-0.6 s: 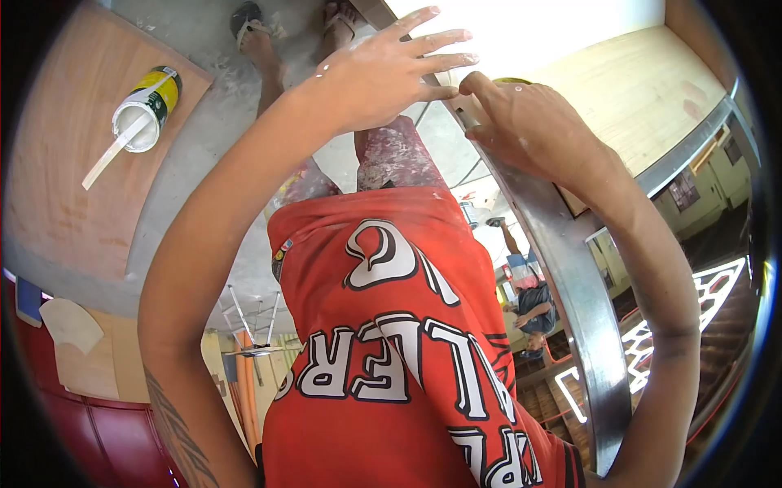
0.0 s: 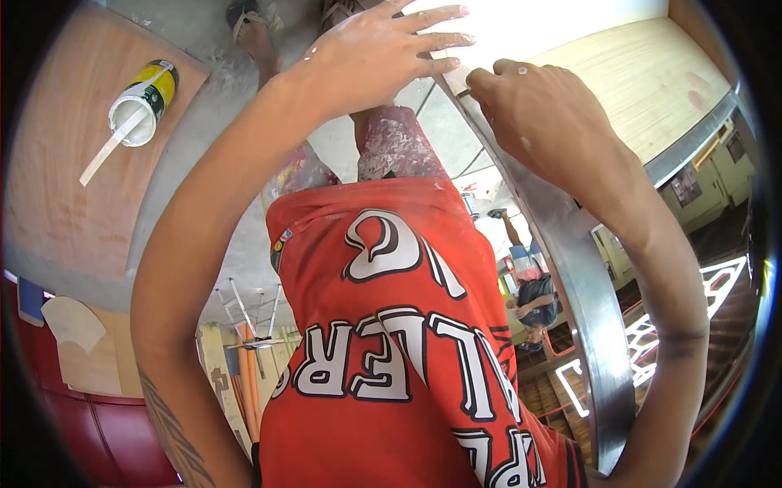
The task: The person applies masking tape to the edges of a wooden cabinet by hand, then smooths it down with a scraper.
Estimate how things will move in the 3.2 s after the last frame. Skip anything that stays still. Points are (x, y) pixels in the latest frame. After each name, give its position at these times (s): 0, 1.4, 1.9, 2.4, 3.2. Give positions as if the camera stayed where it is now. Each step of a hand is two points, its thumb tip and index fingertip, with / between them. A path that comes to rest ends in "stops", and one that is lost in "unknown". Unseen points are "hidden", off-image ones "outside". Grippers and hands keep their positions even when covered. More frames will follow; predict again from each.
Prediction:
left hand: (421, 76)/(458, 62) (426, 92)/(466, 78) (419, 84)/(460, 78) (420, 81)/(453, 58) (426, 109)/(454, 86)
right hand: (498, 102)/(496, 98) (483, 121)/(477, 96) (487, 128)/(481, 100) (483, 83)/(492, 74) (473, 82)/(471, 66)

